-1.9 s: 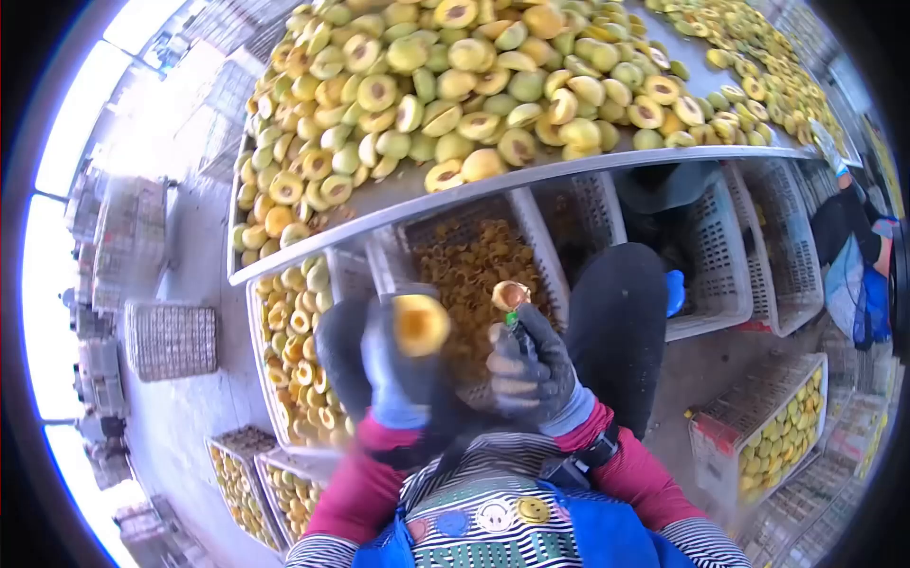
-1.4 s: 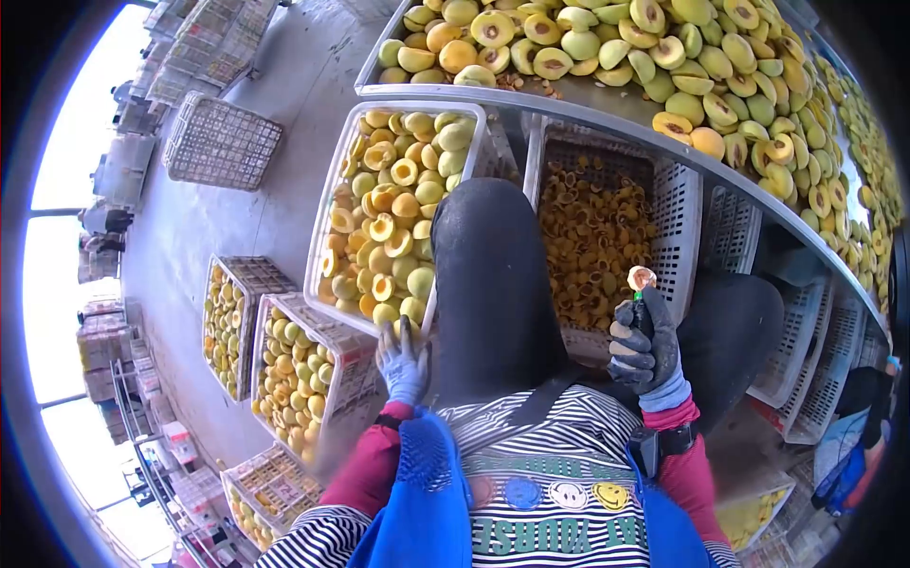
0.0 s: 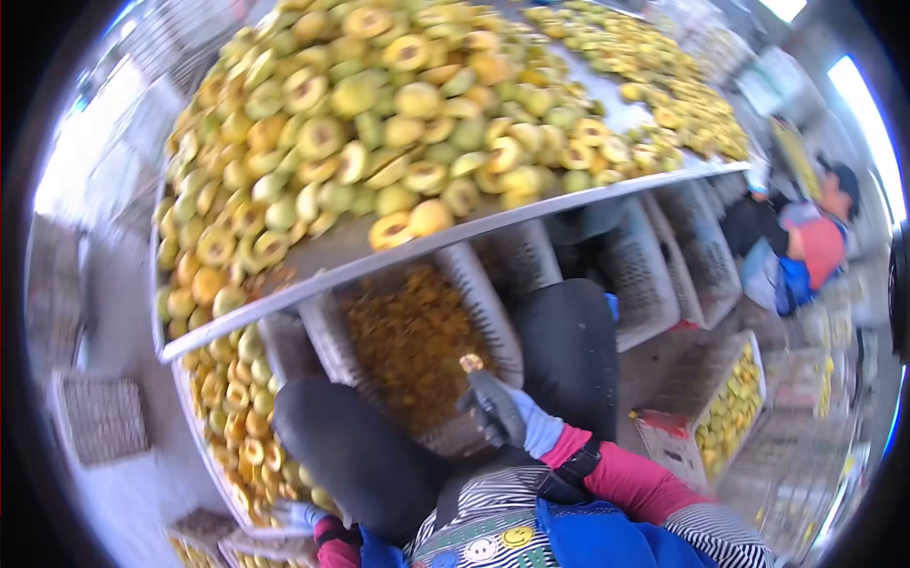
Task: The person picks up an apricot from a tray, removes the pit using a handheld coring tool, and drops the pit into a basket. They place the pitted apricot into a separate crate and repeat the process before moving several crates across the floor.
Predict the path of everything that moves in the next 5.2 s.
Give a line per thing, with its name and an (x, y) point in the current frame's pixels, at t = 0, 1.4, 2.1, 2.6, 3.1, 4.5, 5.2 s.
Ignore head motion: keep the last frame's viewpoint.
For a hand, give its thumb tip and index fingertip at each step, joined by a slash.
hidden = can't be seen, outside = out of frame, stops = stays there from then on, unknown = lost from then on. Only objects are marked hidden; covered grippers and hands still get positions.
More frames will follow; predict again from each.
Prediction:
coring tool with green collar: (479, 383) (503, 347) (528, 340) (504, 354) (552, 295) (485, 389) (470, 395)
yellow apricot half: hidden hidden hidden hidden (515, 323) (477, 365) (265, 481)
left hand: (291, 497)/(274, 505) (625, 165)/(624, 150) (524, 186)/(533, 156) (393, 230)/(399, 179) (511, 352)/(496, 280) (470, 333)/(483, 330) (257, 496)/(236, 480)
right hand: (481, 372)/(468, 411) (513, 340)/(493, 365) (538, 345)/(510, 366) (507, 357)/(484, 377) (533, 314)/(520, 308) (498, 381)/(481, 424) (482, 383)/(474, 423)

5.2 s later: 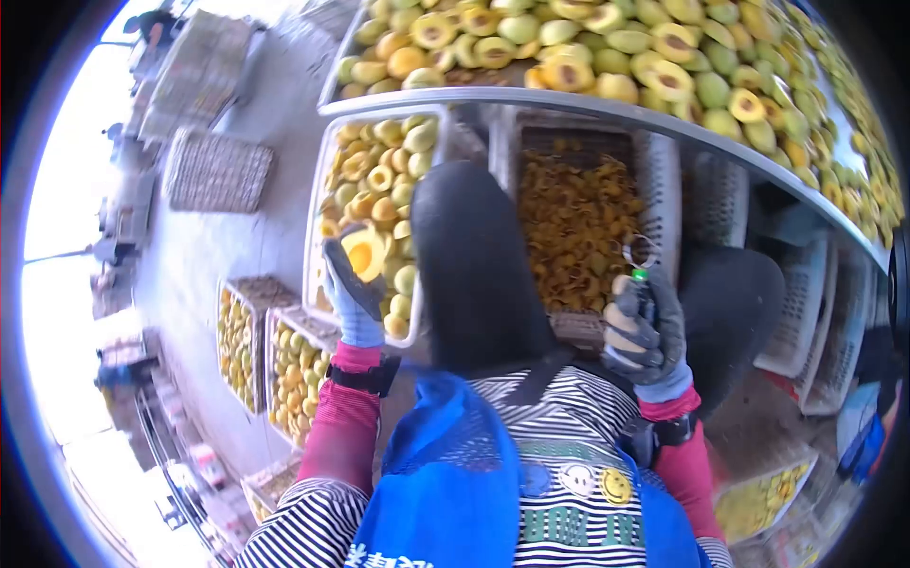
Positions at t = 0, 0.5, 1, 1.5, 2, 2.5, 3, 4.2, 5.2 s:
coring tool with green collar: (640, 273) (577, 263) (574, 263) (631, 231) (643, 197) (612, 241) (597, 272) (529, 257) (624, 223)
yellow apricot half: hidden hidden hidden (582, 69) (624, 158) (610, 215) (607, 244) hidden hidden
left hand: (344, 265)/(332, 242) (401, 301)/(377, 282) (390, 289)/(385, 271) (581, 79)/(578, 44) (621, 157)/(611, 131) (593, 188)/(597, 176) (599, 214)/(605, 192) (381, 301)/(362, 284) (572, 83)/(543, 73)
right hand: (654, 272)/(630, 300) (601, 253)/(563, 281) (590, 258)/(565, 303) (646, 229)/(607, 258) (637, 211)/(636, 204) (620, 245)/(596, 259) (610, 265)/(586, 305) (547, 250)/(515, 281) (638, 227)/(601, 251)

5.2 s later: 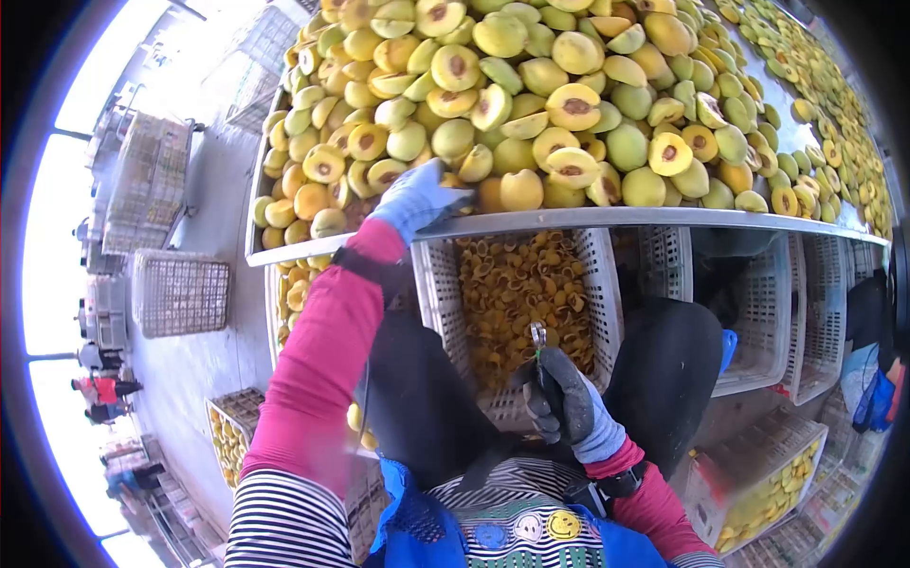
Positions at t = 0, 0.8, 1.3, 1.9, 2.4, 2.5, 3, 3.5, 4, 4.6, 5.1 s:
coring tool with green collar: (539, 351) (528, 370) (533, 398) (545, 418) (522, 410) (526, 406) (503, 399) (500, 407) (498, 415) (506, 398) (513, 363)
yellow apricot half: (455, 186) (510, 340) (524, 370) (561, 387) (307, 389) (281, 410) hidden hidden hidden hidden hidden
apricot pit: hidden hidden hidden hidden (517, 386) (520, 383) (498, 378) (495, 382) (492, 386) (499, 376) (507, 341)
left hand: (470, 191)/(442, 181) (483, 327)/(507, 317) (505, 368)/(502, 338) (540, 372)/(550, 355) (275, 391)/(309, 376) (270, 414)/(275, 406) (314, 415)/(301, 407) unknown
right hand: (553, 351)/(519, 384) (516, 391)/(535, 382) (521, 416)/(513, 396) (570, 417)/(527, 471) (549, 402)/(507, 426) (550, 392)/(512, 427) (514, 395)/(485, 423) unknown

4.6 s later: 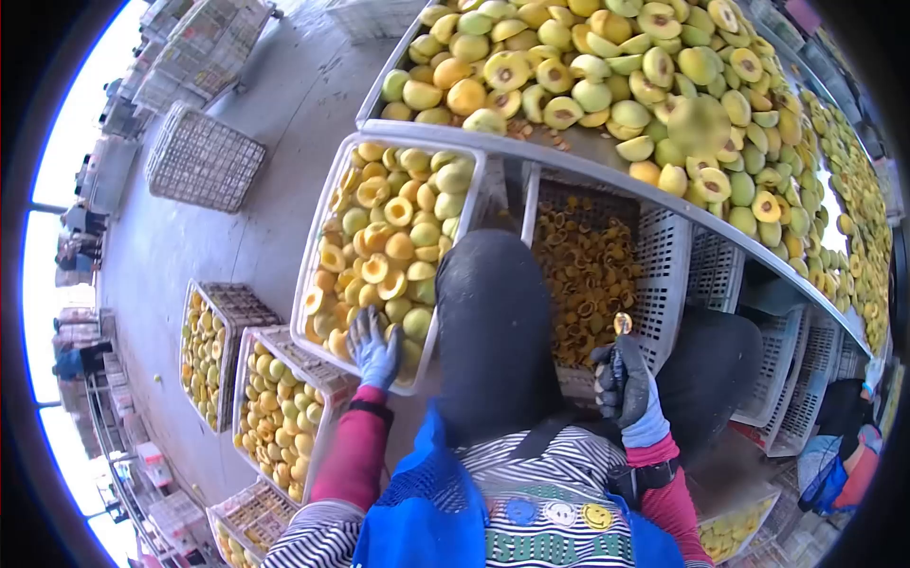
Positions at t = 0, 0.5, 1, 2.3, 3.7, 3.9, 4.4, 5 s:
coring tool with green collar: (623, 345) (634, 316) (663, 261) (637, 365) (612, 283) (646, 253) (636, 269) (638, 306)
yellow-green apricot half: hidden (574, 111) (635, 241) (648, 332) hidden hidden hidden hidden
yellow apricot half: hidden hidden hidden hidden (523, 62) (560, 93) (632, 235) (648, 283)
apricot pit: (623, 324) (633, 295) hidden hidden hidden hidden hidden hidden
left hand: (395, 327)/(366, 308) (568, 123)/(563, 86) (632, 216)/(626, 215) (641, 312)/(643, 291) (540, 81)/(516, 51) (579, 104)/(551, 84) (611, 208)/(607, 204) (643, 255)/(638, 254)
right hand: (630, 338)/(603, 359) (641, 309)/(610, 331) (662, 267)/(640, 273) (653, 355)/(631, 394) (626, 282)/(597, 308) (647, 259)/(617, 279) (633, 282)/(627, 275) (634, 322)/(612, 316)

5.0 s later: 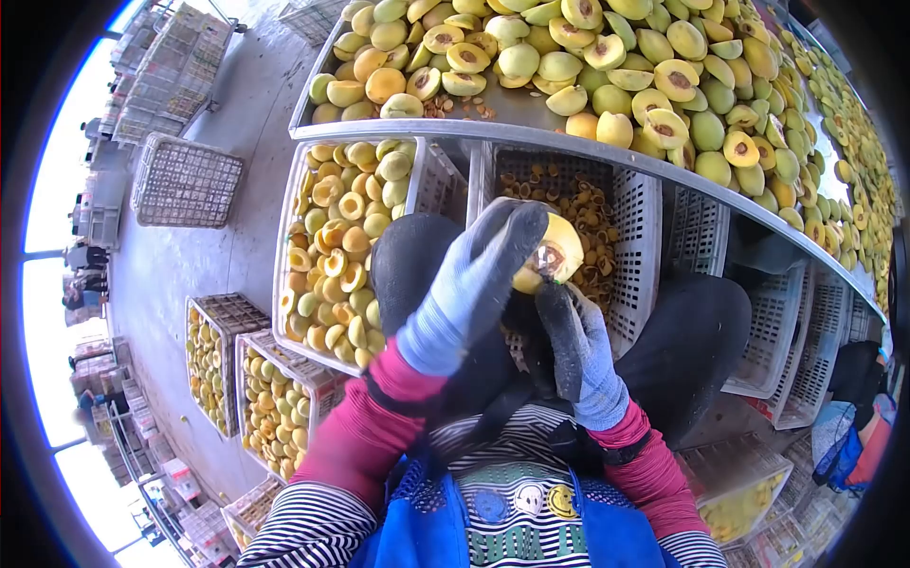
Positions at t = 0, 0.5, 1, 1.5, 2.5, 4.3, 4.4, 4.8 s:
coring tool with green collar: (549, 280) (550, 320) (562, 298) (531, 298) (544, 269) (566, 279) (567, 276) (537, 254)
yellow apricot half: (552, 253) (558, 280) (468, 268) (286, 235) hidden hidden hidden hidden
left hand: (534, 220)/(541, 219) (533, 244)/(570, 248) (426, 246)/(459, 244) (297, 239)/(290, 233) (469, 63)/(444, 45) (332, 223)/(342, 224) (325, 216)/(341, 225) (345, 181)/(332, 169)
right hand: (541, 300)/(521, 294) (568, 304)/(551, 357) (587, 292)/(555, 315) (553, 291)/(521, 320) (562, 267)/(526, 293) (585, 274)/(558, 295) (586, 272)/(558, 293) (559, 253)/(524, 275)

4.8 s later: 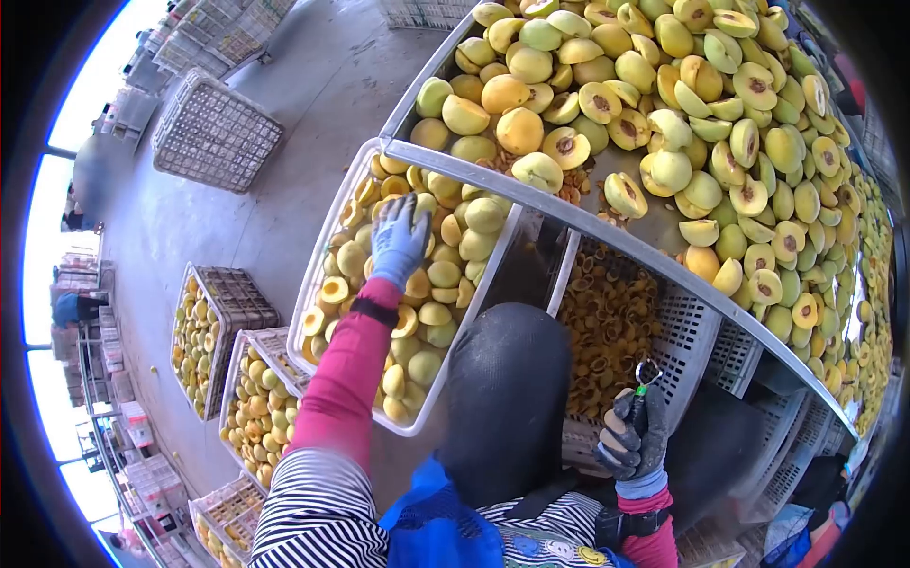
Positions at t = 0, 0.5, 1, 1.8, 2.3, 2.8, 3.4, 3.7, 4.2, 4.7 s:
coring tool with green collar: (641, 390) (623, 389) (689, 393) (648, 444) (695, 469) (672, 412) (650, 415) (681, 399) (673, 423) (663, 442)
yellow apricot half: hidden hidden (676, 305) (666, 429) (638, 413) hidden hidden hidden hidden hidden
yellow apricot half: (624, 195) (624, 195) (624, 195) (624, 195) (624, 195) (624, 195) (624, 195) (672, 205) (684, 401) (690, 432)
left hand: (425, 216)/(412, 195) (588, 160)/(573, 130) (684, 289)/(674, 257) (657, 422)/(664, 398) (632, 408)/(632, 386) (394, 188)/(380, 172) (623, 190)/(601, 158) (681, 229)/(666, 188) (692, 378)/(694, 359) (690, 420)/(699, 396)
right hand: (657, 391)/(629, 411) (635, 394)/(609, 413) (705, 395)/(659, 410) (636, 464)/(632, 436) (698, 452)/(686, 496) (685, 410)/(663, 427) (662, 405)/(636, 428) (688, 401)/(654, 420) (668, 438)/(659, 426) (656, 460)/(642, 441)

